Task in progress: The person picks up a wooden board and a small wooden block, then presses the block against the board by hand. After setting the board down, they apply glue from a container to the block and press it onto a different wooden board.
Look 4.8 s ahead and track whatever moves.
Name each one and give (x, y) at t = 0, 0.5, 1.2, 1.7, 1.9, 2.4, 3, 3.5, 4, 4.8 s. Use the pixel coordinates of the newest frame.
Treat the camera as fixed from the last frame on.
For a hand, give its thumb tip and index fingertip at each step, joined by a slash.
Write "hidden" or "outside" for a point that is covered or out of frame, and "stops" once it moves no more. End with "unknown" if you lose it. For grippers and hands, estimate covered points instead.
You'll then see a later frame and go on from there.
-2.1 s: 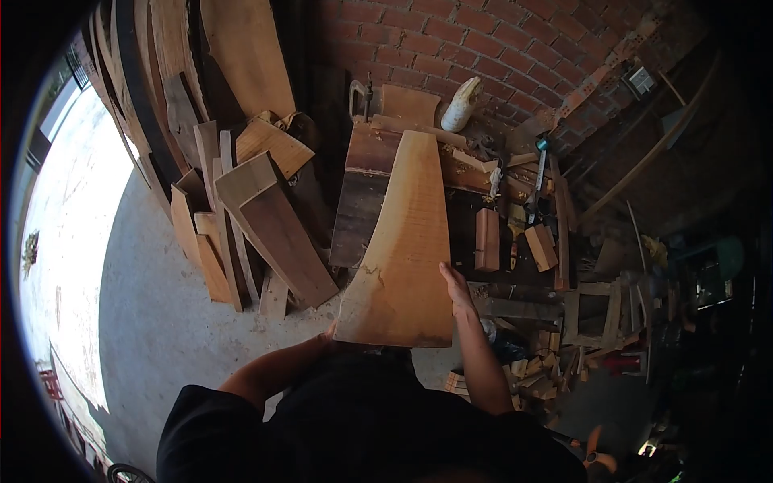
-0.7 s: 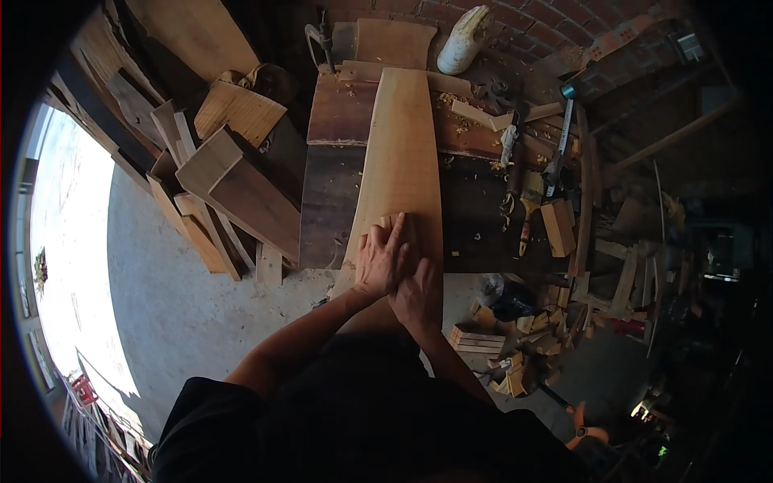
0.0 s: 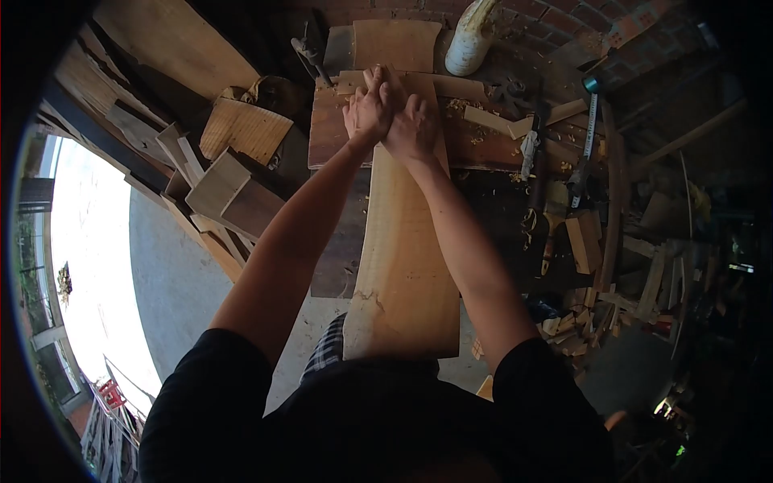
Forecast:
long tapered wooden board: (405, 229) (405, 229) (405, 229) (405, 229) (405, 229) (405, 229) (405, 229) (405, 229) (434, 109) (433, 148)
small wooden sanding block: (389, 94) (415, 220) (436, 197) (386, 164) (388, 98) (398, 288) (442, 91) (446, 278) (443, 156) (522, 211)
left hand: (388, 85)/(378, 69) (415, 234)/(407, 196) (436, 208)/(430, 170) (386, 176)/(369, 140) (384, 96)/(368, 66) (403, 311)/(377, 269) (447, 101)/(431, 67) (451, 303)/(448, 255) (406, 133)/(381, 100) (410, 203)/(370, 182)
right hand: (381, 117)/(389, 88) (406, 258)/(418, 228) (420, 233)/(438, 203) (387, 201)/(392, 185) (380, 132)/(383, 106) (393, 324)/(403, 310) (430, 117)/(444, 103) (426, 314)/(442, 291) (435, 188)/(446, 141) (515, 231)/(536, 204)

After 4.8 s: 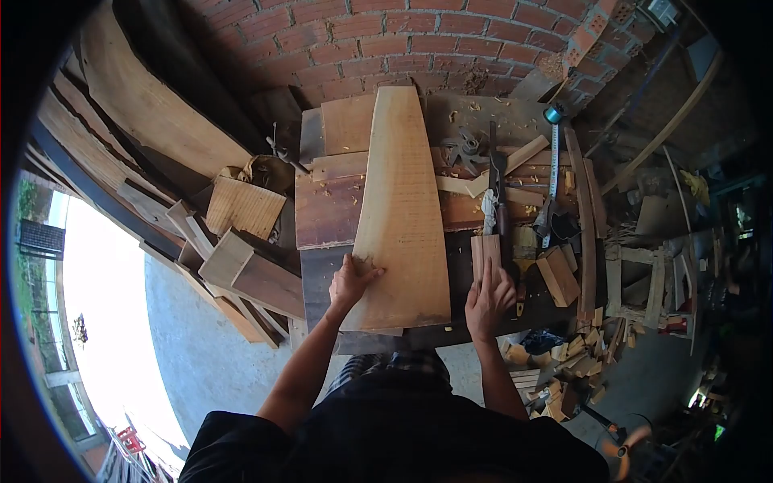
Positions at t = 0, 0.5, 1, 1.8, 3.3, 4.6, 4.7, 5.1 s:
long tapered wooden board: (402, 217) (393, 259) (422, 257) stops
left hand: (383, 273)/(350, 256) (365, 339)/(351, 329) (246, 329)/(248, 326) (225, 261)/(216, 249) (176, 325)/(169, 313) (166, 78)/(166, 75) (181, 78)/(181, 75) (235, 83)/(235, 80)
right hand: (477, 284)/(490, 259) (380, 282)/(384, 256) (357, 273)/(382, 248) (366, 271)/(379, 249) (365, 278)/(377, 256) (356, 136)/(364, 137) (371, 145)/(380, 147) (386, 155)/(394, 153)

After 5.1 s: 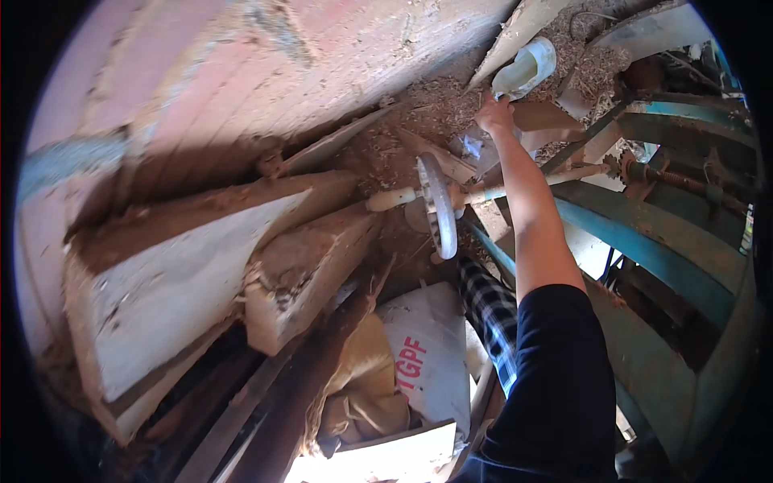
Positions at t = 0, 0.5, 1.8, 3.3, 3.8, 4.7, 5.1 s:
cut white plastic glue jug: (523, 70) (539, 69) (564, 115) hidden hidden hidden hidden
short curved wooden panel: hidden hidden (454, 70) outside hidden (614, 469) (627, 479)
right hand: (476, 109)/(486, 97) (492, 96)/(506, 80) (462, 142)/(511, 103) unknown

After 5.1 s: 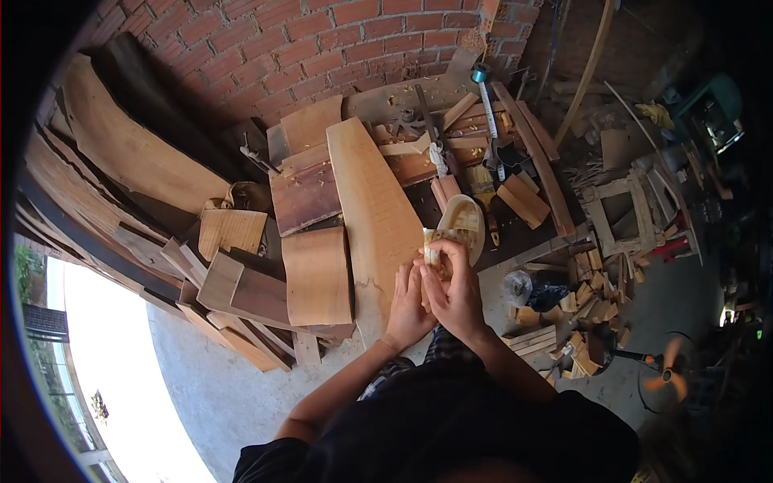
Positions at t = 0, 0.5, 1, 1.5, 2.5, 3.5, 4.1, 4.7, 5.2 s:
long tapered wooden board: (380, 223) (380, 223) (380, 223) (380, 223) (380, 223) (380, 223) (383, 235) (377, 215) (385, 242)
cut white plastic glue jug: (457, 235) (450, 209) (466, 219) (504, 288) (547, 392) hidden hidden hidden hidden
yellow-handled paintbrush: (484, 197) (484, 197) (511, 161) (532, 272) hidden hidden hidden hidden hidden
left hand: (444, 297)/(428, 257) (432, 235)/(427, 230) (461, 228)/(447, 241) (530, 294)/(497, 299) outside (466, 475)/(461, 474) (319, 330)/(322, 329) (314, 305)/(324, 313) (372, 332)/(376, 337)
right hand: (428, 265)/(434, 247) (498, 196)/(496, 189) (519, 152)/(519, 148) (537, 273)/(512, 262) (557, 388)/(559, 386) (482, 339)/(475, 335) (442, 292)/(432, 298) (434, 269)/(427, 280) (438, 314)/(432, 318)

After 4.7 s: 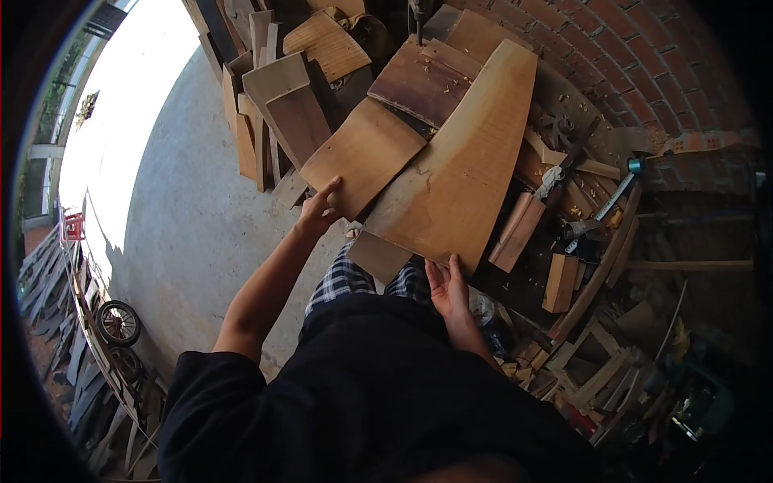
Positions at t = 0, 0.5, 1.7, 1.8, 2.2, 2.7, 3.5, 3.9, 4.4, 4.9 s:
long tapered wooden board: (461, 163) (447, 188) (444, 222) (446, 220) (450, 222) (451, 218) (461, 191) stops
small wooden sanding block: (516, 232) (516, 232) (516, 232) (516, 232) (516, 232) (521, 225) (460, 197) (473, 104) (457, 207) (462, 82)
left hand: (337, 177)/(337, 188) (358, 245)/(356, 248) (389, 312)/(388, 310) (388, 304)/(388, 298) (403, 293)/(399, 290) (402, 291)/(394, 283) (455, 192)/(439, 159) (470, 104)/(449, 81) (447, 211)/(429, 175) (455, 82)/(437, 63)
right hand: (456, 254)/(440, 253) (420, 286)/(410, 281) (426, 332)/(421, 323) (427, 325)/(422, 318) (441, 319)/(430, 317) (500, 237)/(533, 227) (453, 226)/(463, 189) (463, 134)/(476, 105) (446, 232)/(455, 197) (452, 104)/(460, 75)

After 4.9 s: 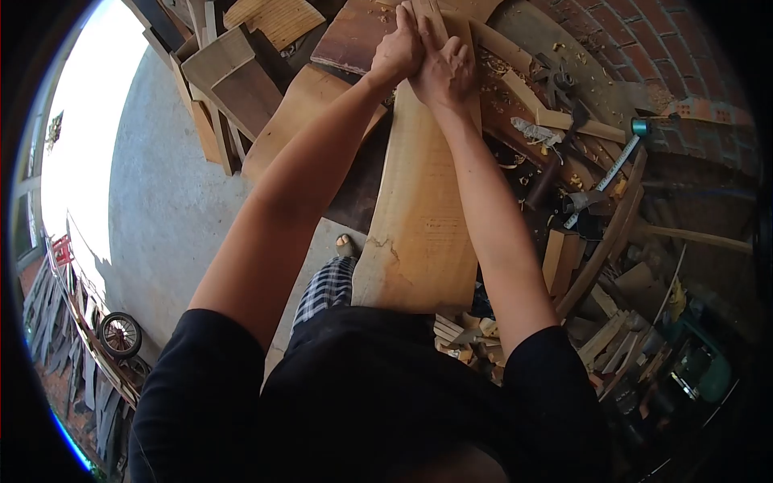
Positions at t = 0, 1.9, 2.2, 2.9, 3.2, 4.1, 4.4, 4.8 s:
small wooden sanding block: (429, 30) (426, 223) (427, 225) (419, 236) (461, 77) (406, 127) (425, 3) (421, 243)
short curved wooden panel: (296, 115) (520, 286) (533, 263) (539, 254) stops
left hand: (419, 31)/(395, 11) (518, 273)/(498, 267) (528, 262)/(508, 242) (431, 257)/(440, 234) (473, 83)/(479, 66) (410, 148)/(424, 122) (431, 7)/outside (423, 276)/(443, 246)
right hand: (416, 59)/(425, 21) (450, 258)/(455, 253) (413, 251)/(444, 222) (413, 269)/(429, 254) (446, 107)/(466, 89) (392, 176)/(407, 151) (409, 34)/(424, 17) (407, 280)/(422, 271)

